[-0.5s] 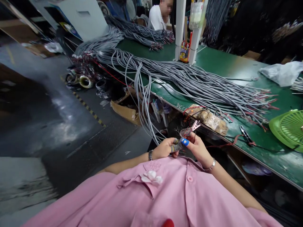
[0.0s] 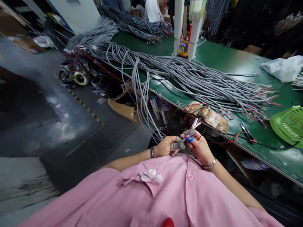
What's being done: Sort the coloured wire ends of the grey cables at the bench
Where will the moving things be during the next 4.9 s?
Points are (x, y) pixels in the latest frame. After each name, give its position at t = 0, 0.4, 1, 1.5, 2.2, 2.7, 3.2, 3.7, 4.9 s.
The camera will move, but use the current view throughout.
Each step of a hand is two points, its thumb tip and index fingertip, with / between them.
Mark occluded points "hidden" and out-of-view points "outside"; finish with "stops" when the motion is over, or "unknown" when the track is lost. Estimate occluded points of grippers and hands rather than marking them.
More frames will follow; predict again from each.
left hand: (183, 145)/(180, 149) (181, 148)/(177, 150) (182, 141)/(182, 141) (183, 134)/(182, 135) (179, 136)/(181, 127) (186, 139)/(185, 129) (182, 138)/(183, 128) (184, 138)/(184, 127) (162, 124)/(165, 128)
right hand: (187, 138)/(187, 135) (185, 139)/(186, 136) (190, 137)/(190, 135) (193, 139)/(194, 135) (194, 135)/(193, 134) (193, 135)/(194, 136) (193, 136)/(195, 136) (192, 136)/(194, 136) (201, 138)/(199, 138)

